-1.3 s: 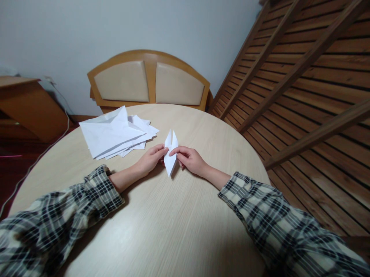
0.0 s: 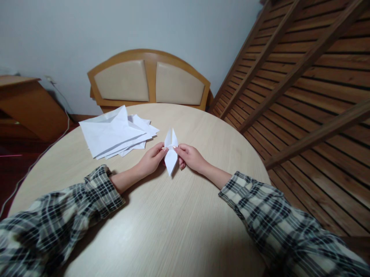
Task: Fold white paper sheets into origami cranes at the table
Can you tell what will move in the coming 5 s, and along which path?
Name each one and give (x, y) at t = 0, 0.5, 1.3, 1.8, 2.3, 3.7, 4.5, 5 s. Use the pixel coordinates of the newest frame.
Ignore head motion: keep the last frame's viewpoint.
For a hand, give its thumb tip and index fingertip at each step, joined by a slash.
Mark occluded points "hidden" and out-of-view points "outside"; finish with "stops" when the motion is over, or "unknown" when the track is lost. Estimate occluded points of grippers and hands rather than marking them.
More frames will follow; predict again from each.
white origami paper crane: (171, 152) (172, 152) (172, 154) (172, 155) (173, 155) (181, 172) (183, 175) (184, 175)
left hand: (171, 150)/(169, 152) (172, 149)/(169, 154) (174, 153)/(168, 159) (173, 154)/(169, 159) (173, 152)/(168, 159) (171, 151)/(173, 150) (173, 159)/(170, 154) (174, 159)/(171, 155)
right hand: (172, 148)/(177, 156) (173, 150)/(176, 157) (172, 152)/(179, 159) (170, 154)/(174, 160) (172, 151)/(176, 159) (171, 158)/(171, 163) (171, 162)/(174, 166) (172, 162)/(175, 165)

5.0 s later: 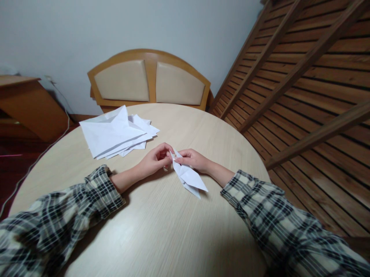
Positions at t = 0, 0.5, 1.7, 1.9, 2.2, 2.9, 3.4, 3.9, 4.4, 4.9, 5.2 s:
white origami paper crane: (185, 175) (186, 173) (185, 169) (185, 169) (185, 169) (185, 169) (185, 172) (185, 172) (186, 175) (179, 163) (179, 160)
left hand: (175, 159)/(172, 155) (175, 157)/(172, 156) (172, 154)/(171, 154) (171, 153)/(172, 154) (172, 154)/(171, 156) (173, 155)/(170, 156) (173, 155)/(169, 163) (173, 155)/(170, 163) (175, 157)/(171, 164) (168, 147)/(166, 154) (168, 146)/(166, 153)
right hand: (172, 162)/(176, 165) (173, 161)/(177, 164) (171, 153)/(176, 158) (172, 152)/(176, 157) (172, 152)/(178, 158) (172, 151)/(179, 157) (171, 153)/(179, 158) (172, 152)/(178, 158) (171, 154)/(177, 158) (173, 153)/(173, 157) (174, 152)/(173, 155)

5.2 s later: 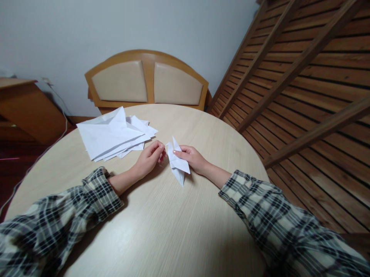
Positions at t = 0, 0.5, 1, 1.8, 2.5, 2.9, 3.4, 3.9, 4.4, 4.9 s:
white origami paper crane: (177, 161) (177, 158) (174, 155) (166, 150) (170, 155) (171, 154) (170, 150) (172, 154) stops
left hand: (166, 146)/(164, 154) (174, 155)/(168, 162) (171, 152)/(168, 153) (165, 148)/(162, 149) (168, 148)/(166, 151) (169, 148)/(166, 154) (165, 145)/(161, 154) (168, 149)/(166, 158) stops
right hand: (172, 153)/(172, 156) (174, 149)/(173, 151) (180, 141)/(176, 152) (172, 150)/(171, 157) (174, 151)/(174, 150) (179, 144)/(181, 142) (180, 143)/(178, 146) (174, 145)/(176, 155) (177, 143)/(179, 155) (179, 142)/(180, 155)

